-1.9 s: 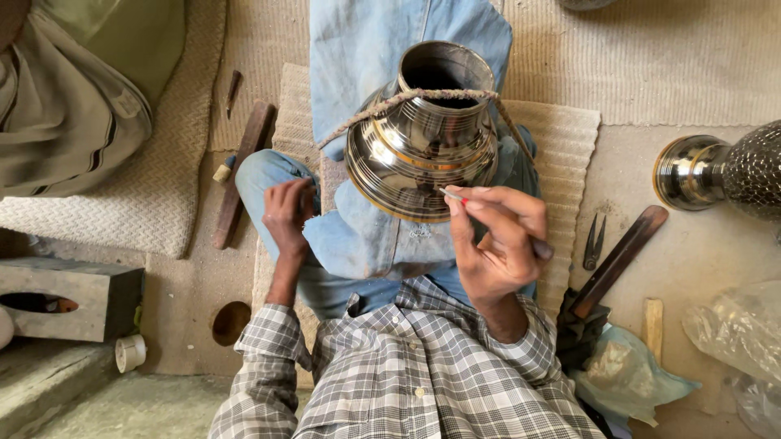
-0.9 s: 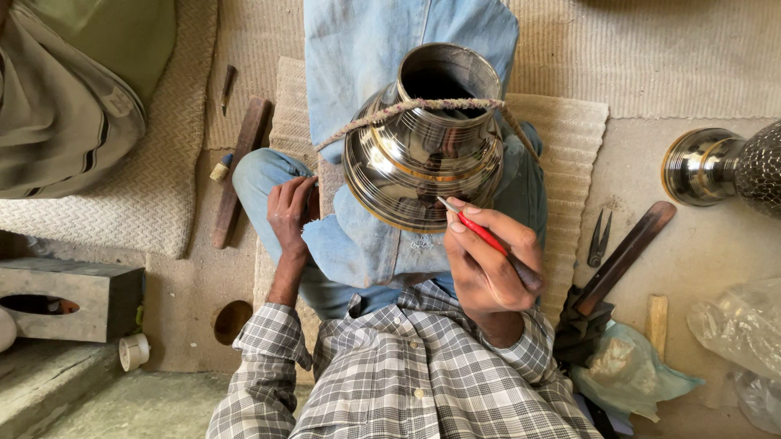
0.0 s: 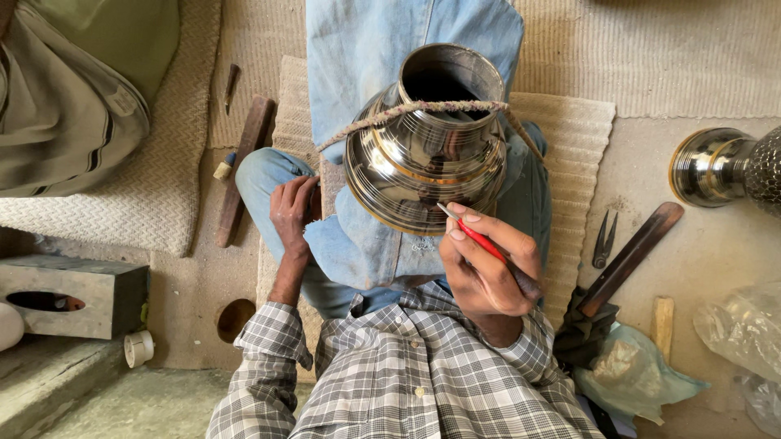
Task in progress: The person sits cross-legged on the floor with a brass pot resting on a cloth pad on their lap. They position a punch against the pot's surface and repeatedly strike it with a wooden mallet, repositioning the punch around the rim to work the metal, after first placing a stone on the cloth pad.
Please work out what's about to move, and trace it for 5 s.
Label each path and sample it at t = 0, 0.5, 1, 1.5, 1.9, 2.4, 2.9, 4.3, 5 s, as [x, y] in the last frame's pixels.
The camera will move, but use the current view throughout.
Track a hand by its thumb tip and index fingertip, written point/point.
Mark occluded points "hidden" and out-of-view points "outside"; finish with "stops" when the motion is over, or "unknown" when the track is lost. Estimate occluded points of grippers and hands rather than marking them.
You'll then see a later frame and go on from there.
metal punch with red band: [491, 249] [502, 236] [504, 232] [510, 234] [510, 230] [509, 240] [488, 240] [416, 310] [357, 176]
left hand: [320, 193]/[317, 171] [319, 195]/[317, 171] [318, 191]/[316, 170] [318, 192]/[316, 170] [317, 189]/[316, 170] [318, 189]/[317, 168] [318, 192]/[316, 171] [412, 321]/[414, 304] [376, 190]/[346, 157]
right hand: [450, 215]/[456, 225] [453, 212]/[466, 220] [456, 209]/[466, 219] [461, 214]/[470, 223] [462, 211]/[475, 217] [462, 212]/[475, 221] [442, 216]/[452, 219] [428, 311]/[454, 348] [589, 266]/[636, 256]

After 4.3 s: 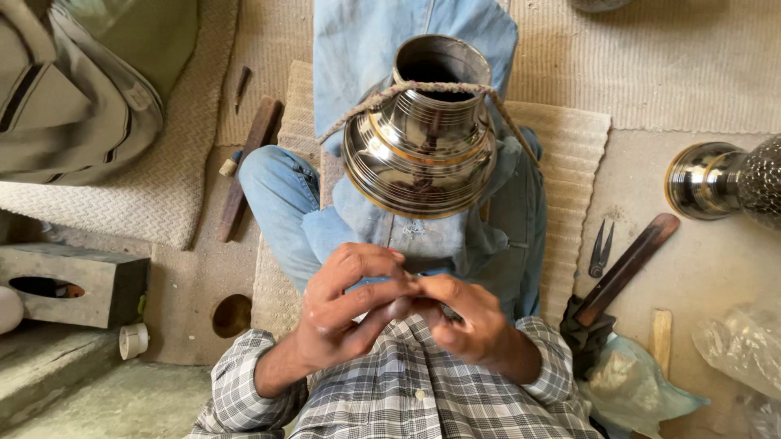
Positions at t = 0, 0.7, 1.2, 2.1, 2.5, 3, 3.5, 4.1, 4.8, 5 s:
metal punch with red band: [405, 293] [352, 157] [365, 143] [446, 136] [455, 142] [480, 155] [479, 137] [433, 154] [466, 138] [471, 148]
dark wooden mallet stick: [627, 268] [632, 262] [637, 248] [715, 150] [736, 133] [620, 144] [649, 154] [567, 120] [661, 121] [731, 133]
left hand: [401, 304]/[403, 285] [369, 173]/[341, 138] [392, 165]/[369, 125] [447, 165]/[445, 101] [453, 166]/[459, 110] [467, 173]/[498, 123] [477, 169]/[513, 107] [439, 160]/[436, 114] [460, 166]/[469, 114] [462, 170]/[478, 121]
right hand: [418, 298]/[439, 324] [585, 274]/[632, 264] [634, 272]/[644, 254] [632, 243]/[681, 178] [628, 235]/[642, 218] [667, 215]/[709, 137] [638, 212]/[705, 154] [674, 169]/[635, 98] [653, 186]/[697, 112] [661, 205]/[689, 151]

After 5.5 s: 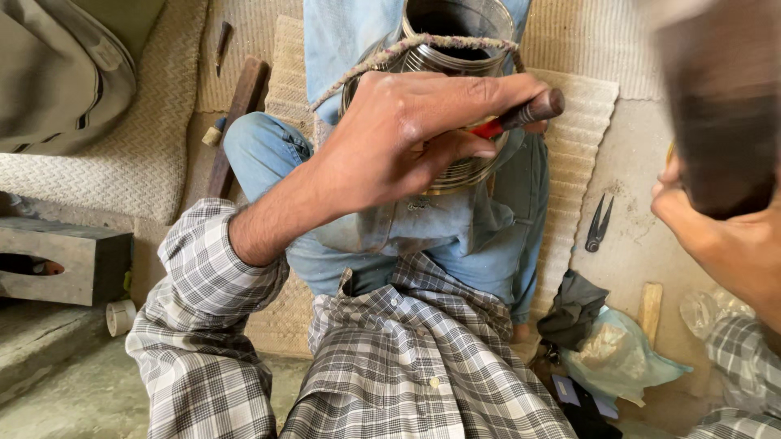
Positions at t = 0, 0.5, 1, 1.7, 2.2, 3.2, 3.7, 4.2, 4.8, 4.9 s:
metal punch with red band: [510, 119] [517, 157] [520, 184] [470, 120] [453, 132] hidden hidden [484, 174] [501, 220] [500, 234]
dark wooden mallet stick: [720, 110] [637, 168] [702, 224] [632, 147] [699, 83] [539, 181] [557, 146] [629, 145] [644, 232] [635, 254]
left hand: [491, 150]/[528, 84] [501, 171]/[560, 122] [492, 186]/[560, 156] [465, 142]/[469, 78] [451, 144]/[455, 98] [414, 188]/[384, 165] [426, 172]/[395, 159] [465, 185]/[488, 157] [478, 224]/[521, 205] [467, 231]/[522, 220]
right hand: [669, 184]/[695, 133] [639, 194]/[699, 154] [619, 215]/[639, 206] [648, 189]/[691, 157] [659, 148]/[681, 136] [668, 204]/[595, 163] [657, 177]/[620, 123] [661, 198]/[671, 132] [582, 256]/[629, 230] [579, 265]/[622, 252]

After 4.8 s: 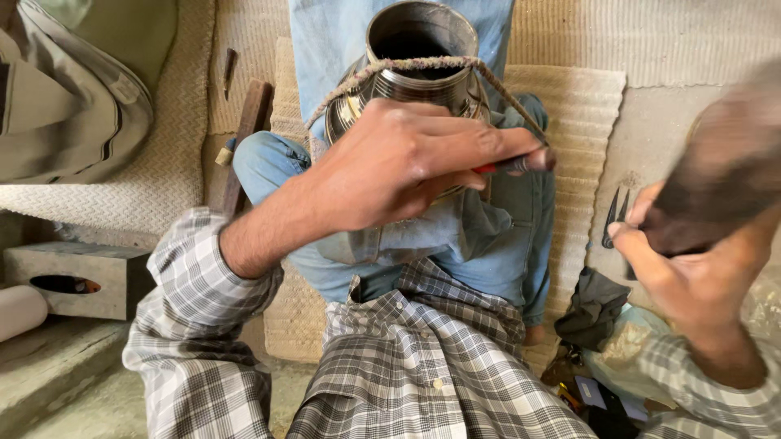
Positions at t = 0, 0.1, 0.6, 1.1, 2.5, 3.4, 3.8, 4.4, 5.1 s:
metal punch with red band: [506, 165] [506, 184] [498, 188] [491, 200] hidden [439, 169] [444, 181] [495, 207] [458, 175]
dark wooden mallet stick: [714, 177] [700, 211] [598, 210] [684, 253] [514, 145] [601, 131] [588, 159] [648, 223] [634, 193]
left hand: [476, 176]/[533, 136] [463, 186]/[535, 158] [474, 195]/[533, 175] [464, 207]/[527, 179] [412, 188]/[387, 175] [441, 175]/[435, 148] [447, 183]/[455, 163] [470, 207]/[521, 193] [454, 188]/[472, 155]
right hand: [624, 220]/[693, 175] [620, 234]/[681, 210] [554, 254]/[617, 214] [619, 246]/[710, 230] [649, 208]/[570, 168] [686, 182]/[668, 128] [668, 204]/[668, 154] [605, 228]/[654, 217] [616, 224]/[689, 200]

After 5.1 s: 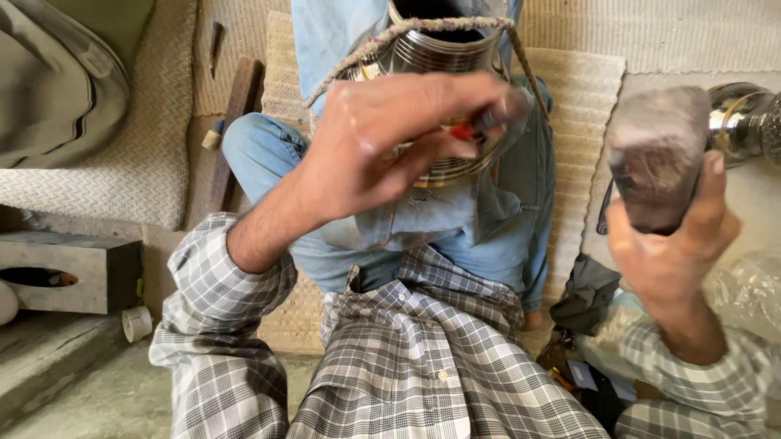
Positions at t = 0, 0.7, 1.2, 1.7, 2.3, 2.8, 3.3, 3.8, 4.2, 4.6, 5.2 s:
metal punch with red band: [480, 123] [422, 152] [393, 167] [361, 109] [464, 66] [474, 59] [481, 70] [524, 98] [488, 96] [496, 92] [508, 87]
dark wooden mallet stick: [657, 161] [603, 104] [538, 207] [686, 146] [652, 206] [733, 134] outside [639, 123] [776, 150] [581, 116] outside
left hand: [472, 143]/[502, 93] [421, 164]/[417, 126] [419, 175]/[414, 156] [391, 116]/[345, 88] [458, 66]/[474, 26] [468, 65]/[488, 29] [462, 76]/[497, 40] [472, 88]/[545, 59] [454, 93]/[495, 67] [445, 106]/[426, 65] [469, 96]/[520, 61]
right hand: [631, 197]/[724, 165] [698, 173]/[688, 146] [631, 236]/[574, 191] [576, 198]/[628, 147] [558, 218]/[615, 188] [629, 205]/[718, 162] [693, 184]/[701, 177] [682, 159]/[740, 162] [701, 167]/[746, 134] [686, 153]/[714, 110] [713, 165]/[710, 137]

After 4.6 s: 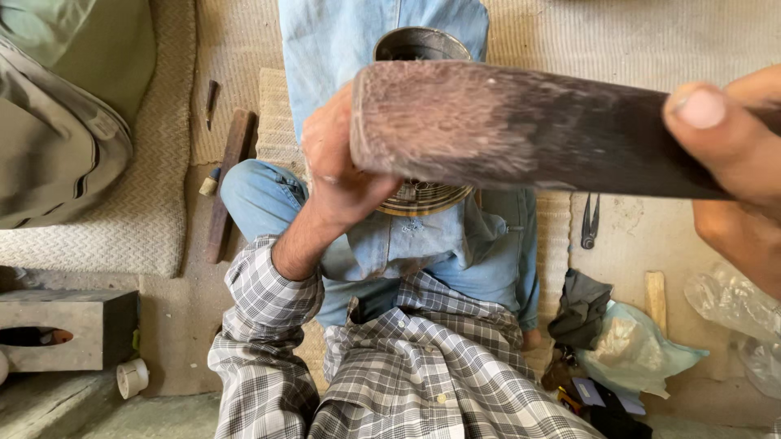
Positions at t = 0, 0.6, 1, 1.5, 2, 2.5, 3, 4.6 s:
metal punch with red band: [471, 112] [482, 105] [504, 114] [511, 133] [468, 89] [417, 102] hidden hidden
dark wooden mallet stick: [555, 132] [750, 121] [649, 112] [638, 151] [647, 115] [754, 84] [541, 59] hidden
left hand: [423, 130]/[400, 91] [445, 118]/[490, 79] [456, 125]/[509, 87] [435, 128]/[530, 99] [440, 96]/[499, 55] [422, 104]/[424, 74] [388, 128]/[375, 98] [394, 109]/[393, 87]
right hand: [661, 159]/[681, 116] [688, 173]/[681, 146] [657, 170]/[727, 136] [643, 168]/[691, 151] [628, 174]/[702, 132] [679, 145]/[680, 82] [655, 158]/[651, 64] unknown

